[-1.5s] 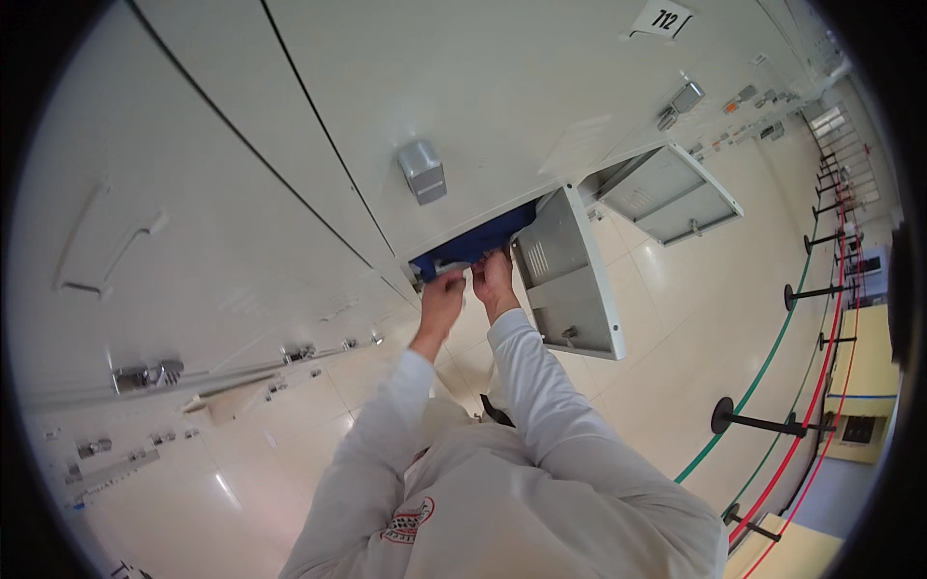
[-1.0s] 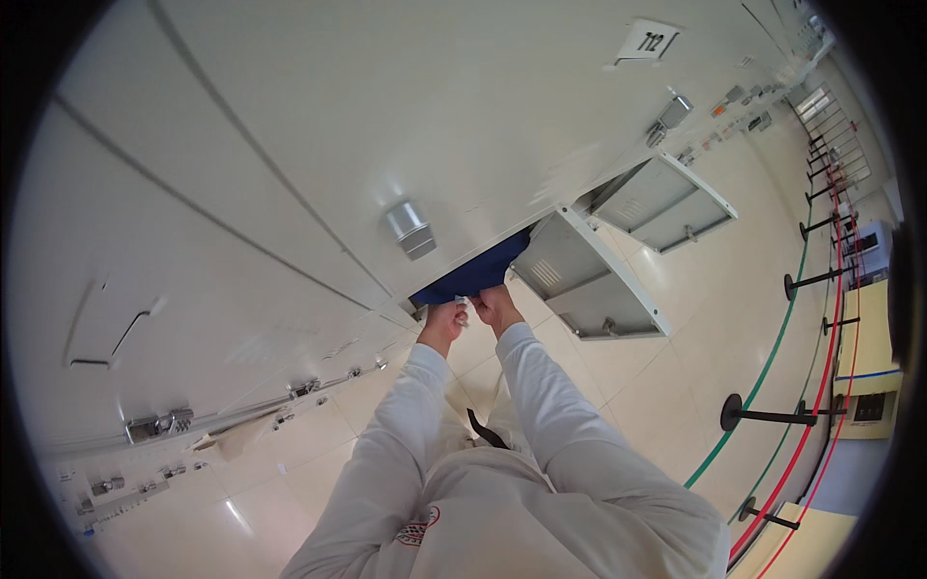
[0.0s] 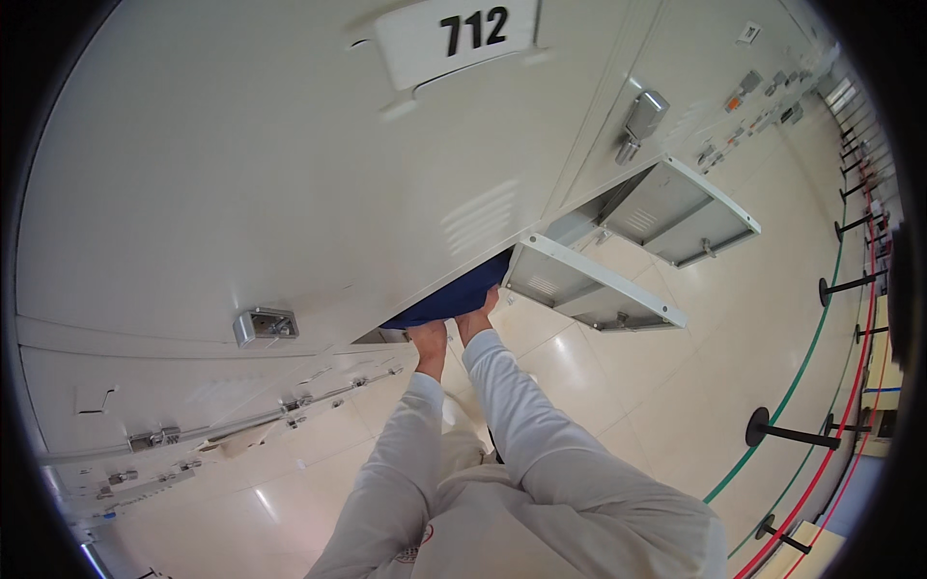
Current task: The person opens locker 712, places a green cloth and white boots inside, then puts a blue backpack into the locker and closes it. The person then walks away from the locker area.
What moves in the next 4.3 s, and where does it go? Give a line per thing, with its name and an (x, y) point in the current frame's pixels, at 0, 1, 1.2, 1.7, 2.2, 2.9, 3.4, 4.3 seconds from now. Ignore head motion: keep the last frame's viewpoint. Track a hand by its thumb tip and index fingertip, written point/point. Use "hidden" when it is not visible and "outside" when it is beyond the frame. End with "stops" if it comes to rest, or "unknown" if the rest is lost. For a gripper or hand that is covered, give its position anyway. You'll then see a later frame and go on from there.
grey metal locker door: (587, 288) (587, 288) (587, 288) (587, 288) (587, 288) (492, 304) (454, 293) (454, 299)
small white packet: hidden hidden hidden (429, 367) (436, 388) (432, 405) (433, 341) hidden
left hand: (426, 301)/(418, 294) (417, 307)/(411, 300) (415, 324)/(415, 319) (416, 356)/(420, 354) (428, 373)/(431, 373) (442, 410)/(443, 390) (423, 341)/(438, 342) (419, 330)/(429, 332)
right hand: (479, 269)/(479, 265) (424, 311)/(426, 307) (415, 306)/(412, 310) (412, 315)/(411, 316) (544, 358)/(547, 355) (470, 391)/(473, 365) (423, 337)/(436, 352) (410, 340)/(432, 331)

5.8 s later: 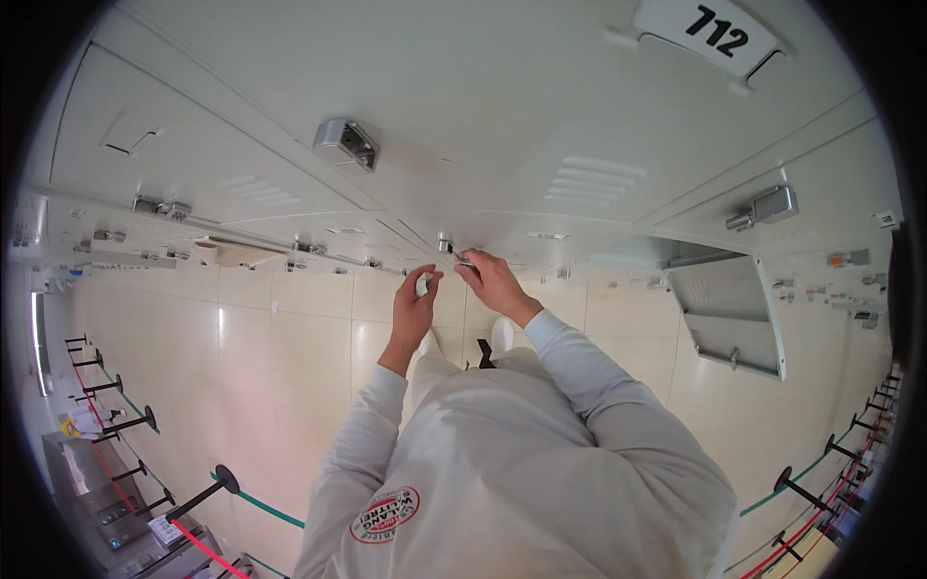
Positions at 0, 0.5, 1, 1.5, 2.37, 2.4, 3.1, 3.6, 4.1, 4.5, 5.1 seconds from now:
silver padlock: (466, 266) (449, 275) (468, 267) (475, 260) (484, 241) (485, 242) (463, 256) (466, 262) (468, 260) (471, 257) (476, 258)
small white packet: (423, 285) (441, 286) (450, 274) (459, 264) hidden hidden (443, 269) (451, 270) (455, 269) stops
left hand: (437, 279)/(434, 267) (455, 283)/(447, 257) (459, 259)/(470, 260) (460, 251)/(478, 251) (483, 232)/(494, 256) (483, 232)/(495, 256) (454, 256)/(461, 268) (458, 259)/(468, 267) (464, 259)/(472, 267) (465, 261)/(474, 262) (469, 265)/(475, 257)
right hand: (461, 268)/(461, 256) (475, 296)/(466, 265) (469, 289)/(464, 255) (482, 273)/(471, 249) (485, 260)/(494, 245) (485, 260)/(494, 245) (464, 274)/(472, 275) (469, 272)/(472, 269) (470, 273)/(475, 272) (474, 267)/(477, 267) (480, 264)/(479, 263)

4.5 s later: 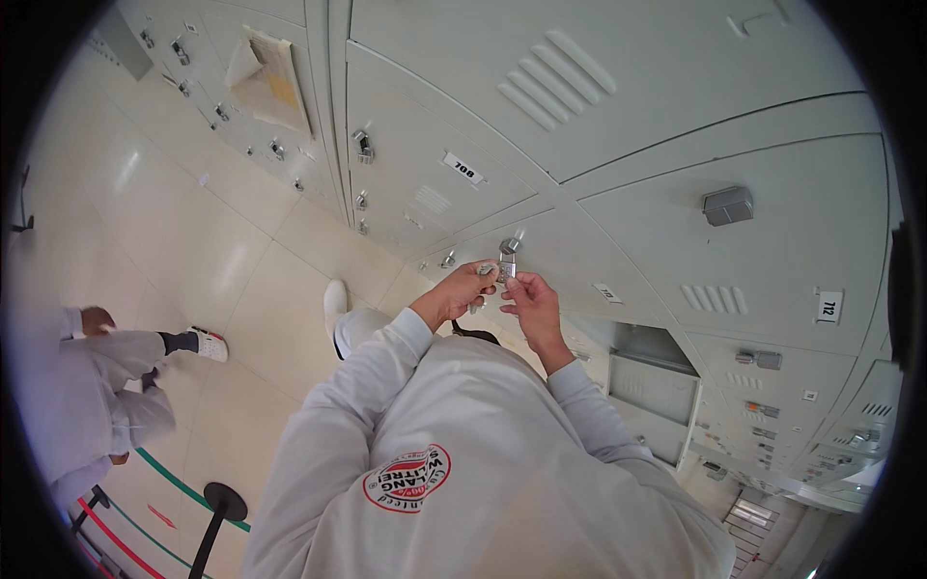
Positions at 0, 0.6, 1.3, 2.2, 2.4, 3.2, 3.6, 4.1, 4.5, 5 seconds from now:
small white packet: (484, 272) (484, 272) hidden hidden hidden hidden hidden hidden hidden (118, 295)
white rubber boot: (506, 355) (506, 355) (506, 355) (506, 355) (506, 355) hidden hidden (111, 199) (111, 208) (117, 172)
left hand: (498, 268)/(502, 273) (498, 273)/(500, 269) (257, 286)/(278, 292) (176, 391)/(179, 395) (174, 365)/(181, 371) (125, 344)/(137, 356) (113, 328)/(122, 342) (124, 213)/(128, 215) (129, 242)/(132, 244) (117, 292)/(121, 299)
right hand: (511, 281)/(509, 280) (512, 280)/(507, 277) (449, 307)/(453, 305) (203, 174)/(214, 171) (154, 178)/(167, 170) (140, 183)/(142, 179) (154, 187)/(157, 183) (156, 179)/(158, 175) (156, 178)/(158, 175) (149, 160)/(150, 160)

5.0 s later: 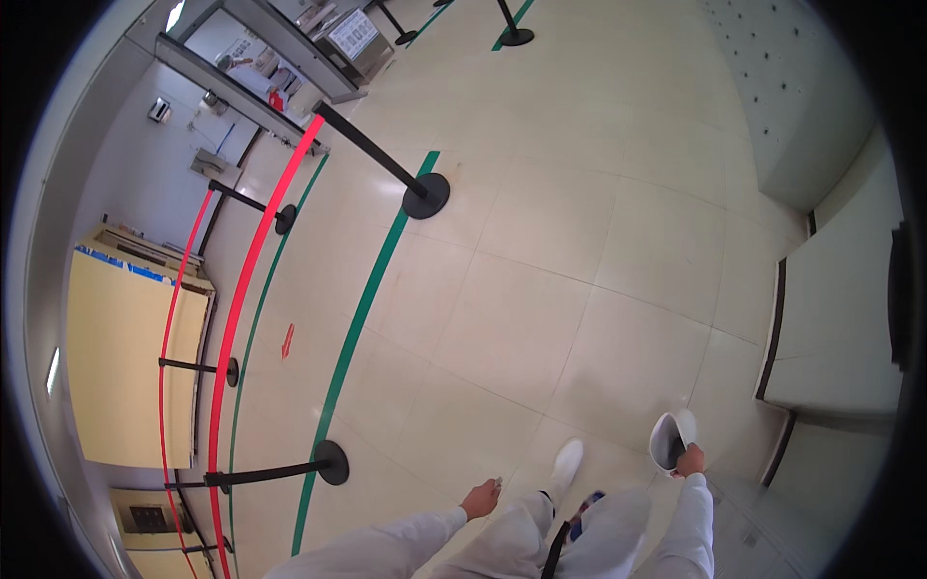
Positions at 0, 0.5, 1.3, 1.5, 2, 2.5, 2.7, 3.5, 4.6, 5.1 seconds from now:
small white packet: (497, 483) (474, 498) hidden hidden hidden hidden hidden (370, 75) (353, 121) (315, 102)
white rubber boot: (672, 439) (649, 372) (638, 370) (638, 370) (645, 354) (702, 360) (732, 294) (561, 72) (412, 35) (350, 47)
white rubber boot: (563, 470) (563, 470) (567, 427) (575, 416) (618, 361) (672, 371) (703, 313) (534, 70) (401, 42) (338, 54)
left hand: (500, 489)/(494, 485) (480, 509)/(472, 512) (535, 478)/(531, 482) (514, 514)/(509, 519) (449, 573)/outside (474, 484)/(469, 491) (478, 360)/(484, 371) (363, 70)/(373, 70) (354, 116)/(354, 126) (347, 102)/(351, 111)
right hand: (683, 459)/(684, 452) (640, 410)/(646, 401) (556, 488)/(566, 468) (578, 473)/(584, 448) (637, 387)/(641, 388) (699, 380)/(704, 385) (713, 307)/(724, 311) (556, 78)/(562, 82) (409, 42)/(415, 43) (347, 51)/(352, 51)

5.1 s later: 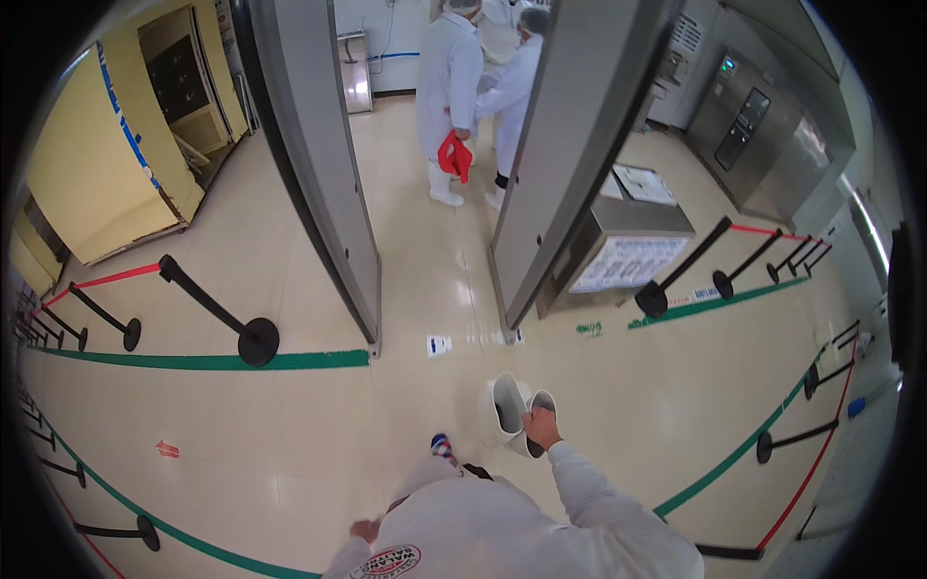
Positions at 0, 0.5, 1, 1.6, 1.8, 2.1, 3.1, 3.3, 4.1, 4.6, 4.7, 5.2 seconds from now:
small white packet: (350, 455) (404, 209) (396, 144) (391, 123) (398, 111) (399, 115) (422, 31) (425, 33) (437, 22) stops
white rubber boot: (539, 420) (473, 209) (465, 191) (440, 137) (436, 144) (430, 170) hidden hidden (438, 190) stops
white rubber boot: (507, 405) (453, 223) (441, 182) (428, 136) (425, 141) (424, 165) (430, 154) stops
left hand: (382, 516)/(372, 523) (398, 263)/(394, 267) (388, 203)/(387, 212) (380, 163)/(379, 170) (387, 149)/(384, 156) (389, 142)/(386, 146) (434, 83)/(431, 88) (435, 81)/(430, 85) (417, 101)/(413, 105) (409, 114)/(406, 118) (401, 123)/(397, 127) (379, 132)/(375, 133)
right hand: (527, 415)/(531, 418) (499, 242)/(500, 235) (454, 177)/(458, 181) (436, 139)/(438, 140) (430, 142)/(433, 145) (427, 163)/(429, 168) (433, 86)/(434, 88) (433, 84)/(431, 87) (467, 81)/(465, 83) (460, 111)/(458, 113) (451, 128)/(450, 131) (449, 166)/(450, 169)

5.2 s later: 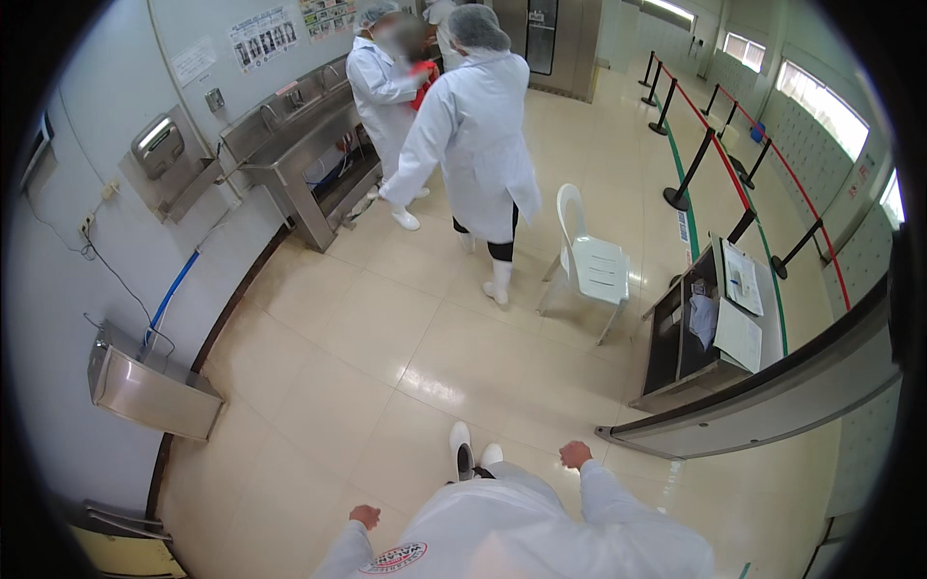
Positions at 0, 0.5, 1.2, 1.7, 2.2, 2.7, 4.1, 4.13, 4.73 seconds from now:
left hand: (379, 515)/(375, 519) (395, 495)/(393, 501) (397, 466)/(395, 467) (399, 466)/(397, 468) (400, 473)/(395, 475) (401, 481)/(393, 480) (408, 449)/(407, 454) stops
right hand: (556, 460)/(557, 457) (566, 435)/(567, 436) (582, 435)/(583, 432) (584, 441)/(586, 439) (575, 417)/(577, 419) (578, 431)/(579, 432) (575, 424)/(577, 427) (573, 419)/(574, 423) (573, 428)/(574, 424)

